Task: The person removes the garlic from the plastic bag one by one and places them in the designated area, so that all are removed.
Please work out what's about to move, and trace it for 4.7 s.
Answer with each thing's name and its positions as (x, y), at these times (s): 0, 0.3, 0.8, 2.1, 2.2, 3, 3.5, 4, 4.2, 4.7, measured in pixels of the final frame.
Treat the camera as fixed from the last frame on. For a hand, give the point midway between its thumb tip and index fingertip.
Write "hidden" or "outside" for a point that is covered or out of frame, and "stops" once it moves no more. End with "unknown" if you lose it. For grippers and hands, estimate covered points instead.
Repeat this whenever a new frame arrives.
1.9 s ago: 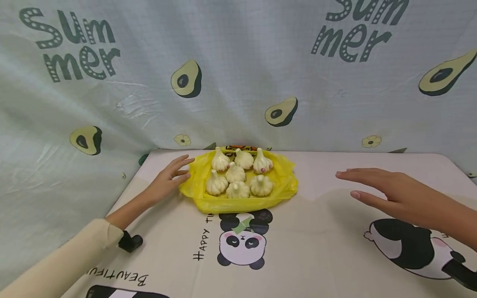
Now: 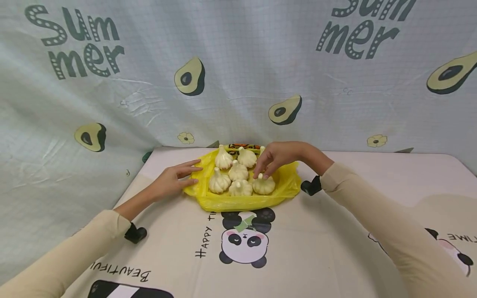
white garlic bulb: (263, 185) (265, 185) (270, 180) (331, 153) (332, 153) (327, 161) stops
right hand: (256, 178) (254, 179) (260, 172) (328, 144) (329, 144) (323, 151) (319, 153) stops

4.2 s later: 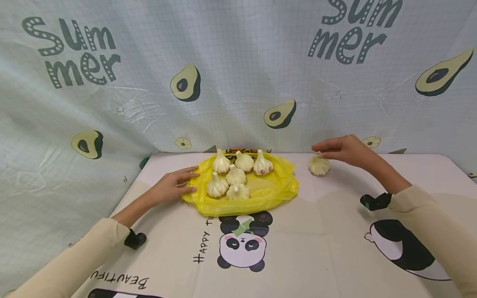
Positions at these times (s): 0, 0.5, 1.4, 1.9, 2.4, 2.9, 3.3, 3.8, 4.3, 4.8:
white garlic bulb with purple spot: (262, 165) (262, 165) (262, 165) (262, 165) (262, 165) (262, 165) (263, 168) (259, 172) (259, 172) (264, 175)
right hand: (313, 153) (313, 154) (280, 165) (264, 152) (255, 148) (255, 152) (254, 158) (251, 165) (250, 166) (256, 169)

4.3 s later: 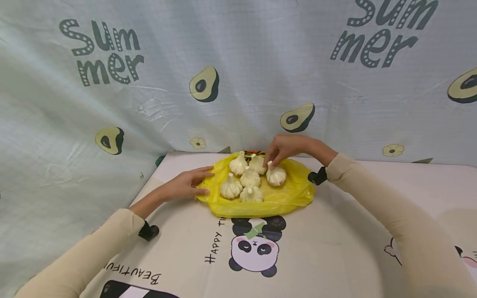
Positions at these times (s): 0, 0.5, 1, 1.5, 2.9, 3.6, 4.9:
white garlic bulb with purple spot: (276, 175) (281, 178) (286, 170) (302, 172) (361, 171) (380, 175) (368, 180)
right hand: (265, 168) (271, 171) (281, 163) (296, 165) (362, 162) (383, 164) (359, 169)

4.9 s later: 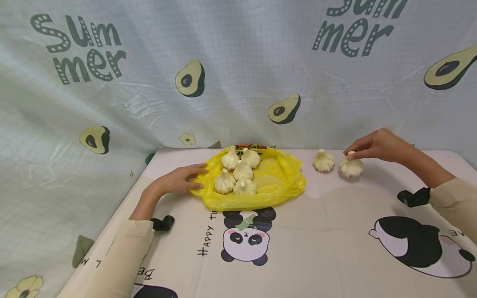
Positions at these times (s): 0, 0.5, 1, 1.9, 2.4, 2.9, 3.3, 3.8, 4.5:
white garlic bulb with purple spot: (351, 166) (347, 164) (344, 163) stops
right hand: (344, 157) (340, 155) (338, 156) (337, 152) (329, 151) (308, 154) (277, 150) (243, 146) (241, 153)

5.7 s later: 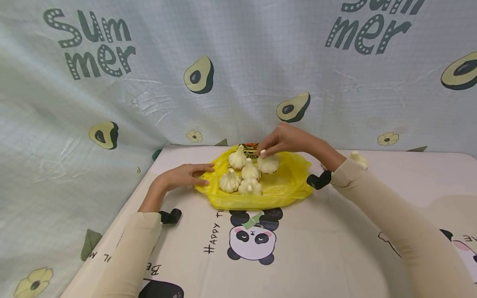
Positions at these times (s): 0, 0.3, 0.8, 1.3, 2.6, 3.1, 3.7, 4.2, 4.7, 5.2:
white garlic bulb: (268, 163) (275, 166) (283, 169) (291, 170) (339, 182) (351, 182) (369, 177) (383, 169) (386, 164) (388, 166)
right hand: (258, 155) (266, 157) (275, 160) (283, 161) (335, 173) (348, 173) (367, 166) (383, 156) stops

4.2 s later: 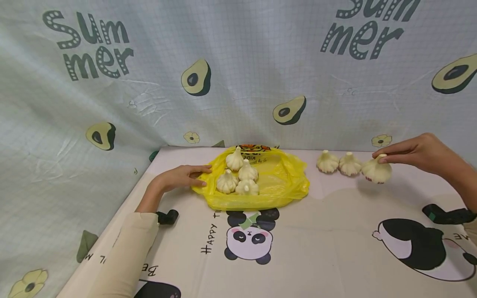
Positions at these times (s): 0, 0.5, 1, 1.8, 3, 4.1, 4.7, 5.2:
right hand: (377, 158) (378, 154) (378, 156) (374, 160) (368, 161) (353, 149) (322, 158) (293, 162)

